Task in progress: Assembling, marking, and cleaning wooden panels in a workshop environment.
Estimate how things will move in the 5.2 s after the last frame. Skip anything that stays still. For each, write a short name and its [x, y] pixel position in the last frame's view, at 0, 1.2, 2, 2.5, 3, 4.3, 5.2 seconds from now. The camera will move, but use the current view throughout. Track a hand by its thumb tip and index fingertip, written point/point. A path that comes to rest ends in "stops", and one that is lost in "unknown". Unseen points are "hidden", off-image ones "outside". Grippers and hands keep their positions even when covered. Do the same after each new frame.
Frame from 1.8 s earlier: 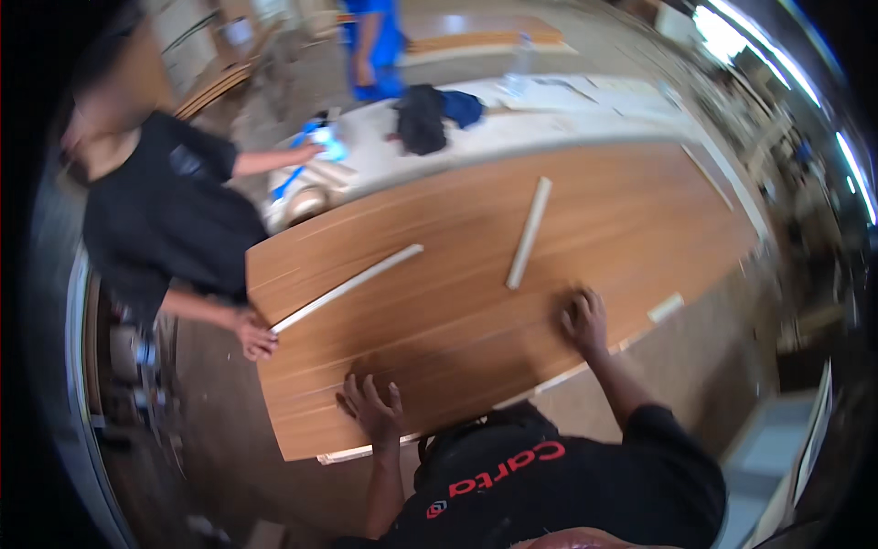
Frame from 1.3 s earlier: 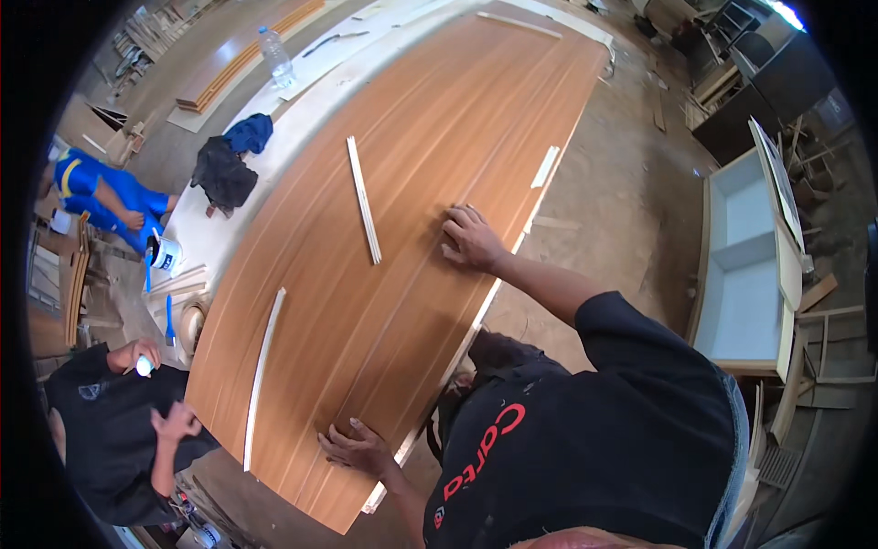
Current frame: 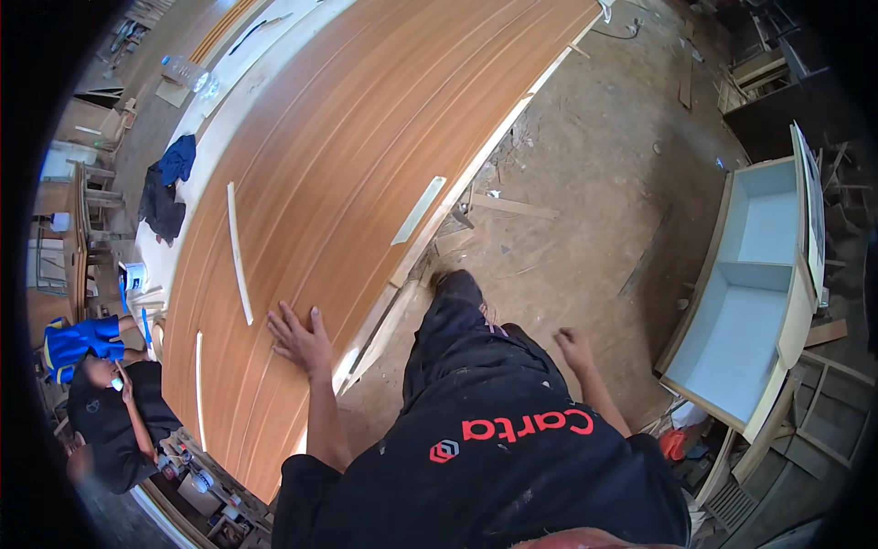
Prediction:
small dark folded sandpaper: hidden outside outside [584, 8] outside [539, 35] [532, 20]
left hand: [311, 312]/[280, 304] [389, 114]/[360, 114] [398, 75]/[363, 97] [403, 72]/[369, 89] [415, 58]/[378, 70] [545, 43]/[545, 45] [555, 31]/[556, 36]
right hand: [556, 337]/[556, 336] [482, 109]/[464, 85] outside [593, 10]/[583, 3] outside [553, 41]/[549, 43] [531, 27]/[530, 29]

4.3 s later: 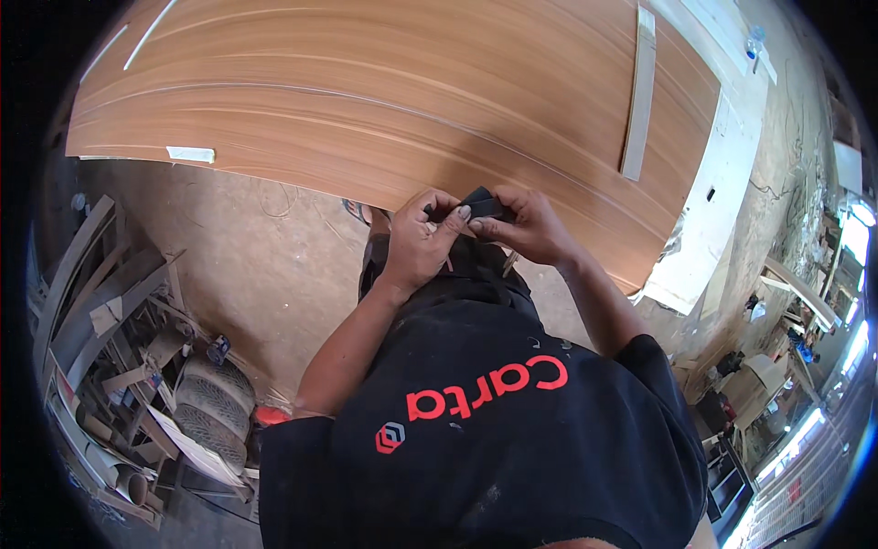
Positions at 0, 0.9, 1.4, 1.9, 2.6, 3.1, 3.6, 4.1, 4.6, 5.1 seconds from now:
small dark folded sandpaper: [480, 205] [509, 189] [486, 167] [499, 132] [473, 121] [392, 105] [430, 93] [415, 102] [330, 81] [232, 72]
left hand: [464, 217]/[463, 217] [505, 231]/[495, 232] [491, 206]/[487, 218] [357, 141]/[320, 125] [358, 140]/[318, 124] [360, 140]/[321, 125] [365, 139]/[321, 115] [415, 212]/[386, 163] [361, 208]/[342, 168] [253, 249]/[239, 234]
right hand: [477, 229]/[475, 221] [488, 189]/[487, 188] [479, 173]/[475, 175] [505, 141]/[509, 132] [478, 129]/[485, 121] [401, 112]/[407, 104] [435, 102]/[444, 97] [421, 110]/[425, 104] [345, 89]/[348, 81] [249, 74]/[253, 68]

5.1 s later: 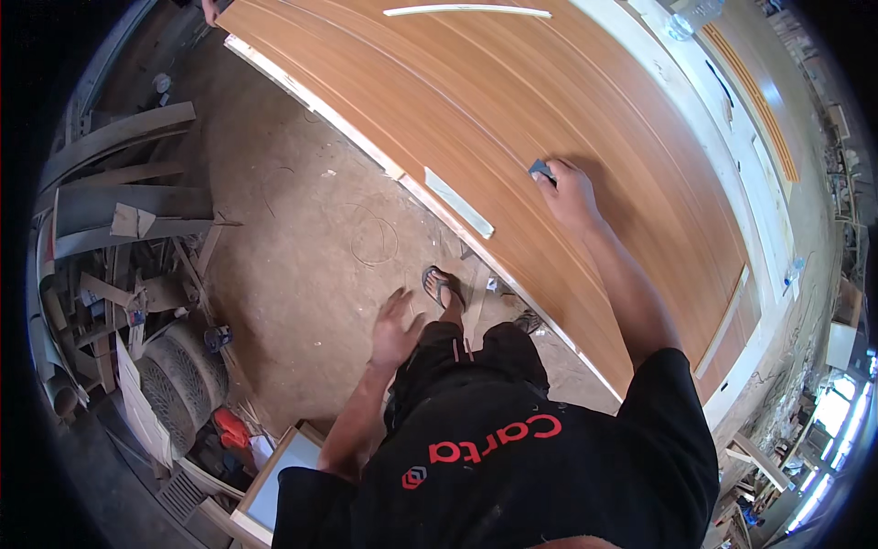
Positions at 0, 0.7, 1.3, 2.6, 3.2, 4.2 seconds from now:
small dark folded sandpaper: [540, 170] [454, 87] [393, 51] [337, 21] [298, 4] outside
left hand: [421, 318]/[411, 295] [346, 369]/[342, 368] [272, 253]/[272, 254] [243, 152]/[246, 152] [238, 195]/[248, 197] [231, 188]/[236, 197]
right hand: [541, 180]/[544, 176] [454, 95]/[460, 93] [393, 56]/[400, 55] [333, 24]/[340, 23] [298, 7]/[302, 6] outside

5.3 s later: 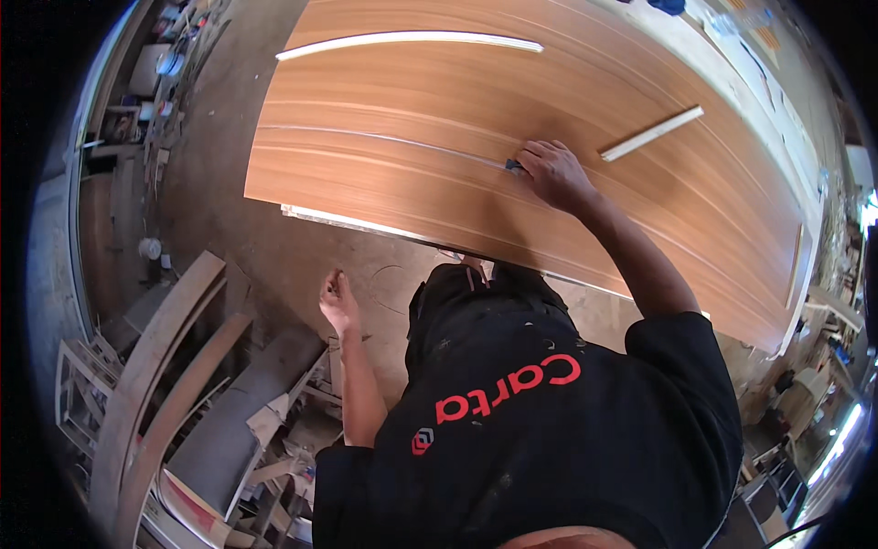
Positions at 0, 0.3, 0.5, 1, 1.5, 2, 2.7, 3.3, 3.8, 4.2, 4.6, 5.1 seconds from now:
small dark folded sandpaper: [514, 166] [574, 188] [614, 213] [574, 324] [573, 367] [574, 421] [566, 424] [641, 422] [665, 413] [699, 416] [728, 392] [761, 356]
left hand: [343, 277]/[339, 273] [344, 248]/[331, 238] [354, 204]/[339, 190] [507, 265]/[528, 225] [546, 323]/[570, 306] [637, 249]/[654, 216] [692, 228]/[700, 187] [714, 245]/[722, 209] [744, 274]/[749, 238] [753, 279]/[753, 246] [752, 277]/[752, 247] [748, 273]/[750, 257]
right hand: [522, 167]/[526, 163] [587, 191]/[593, 191] [622, 223]/[625, 224] [581, 328]/[581, 328] [582, 377]/[582, 377] [584, 427]/[582, 426] [579, 428]/[574, 426] [653, 423]/[648, 423] [676, 414]/[672, 415] [708, 416]/[706, 415] [736, 394]/[735, 392] [766, 360]/[768, 356]

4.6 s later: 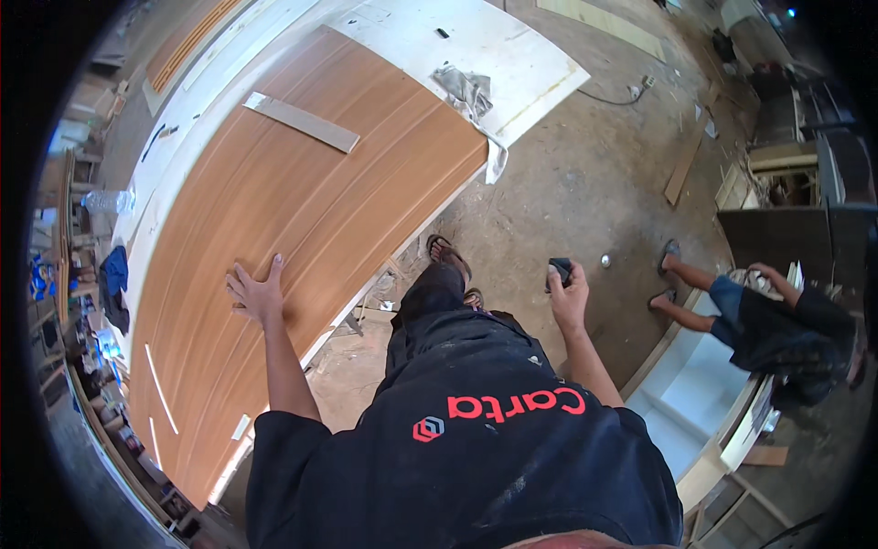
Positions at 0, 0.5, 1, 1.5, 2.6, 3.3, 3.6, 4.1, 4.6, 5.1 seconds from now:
small dark folded sandpaper: [560, 270] [534, 154] [499, 105] stops
left hand: [278, 258]/[236, 267] [263, 278]/[228, 297] [333, 222]/[292, 250] [543, 83]/[516, 66] [368, 182]/[330, 208] [325, 229]/[304, 265] stops
right hand: [552, 272]/[555, 266] [525, 162]/[531, 145] [506, 91]/[513, 65] [519, 77]/[518, 55] [495, 75]/[485, 61] [496, 77]/[504, 74] stops

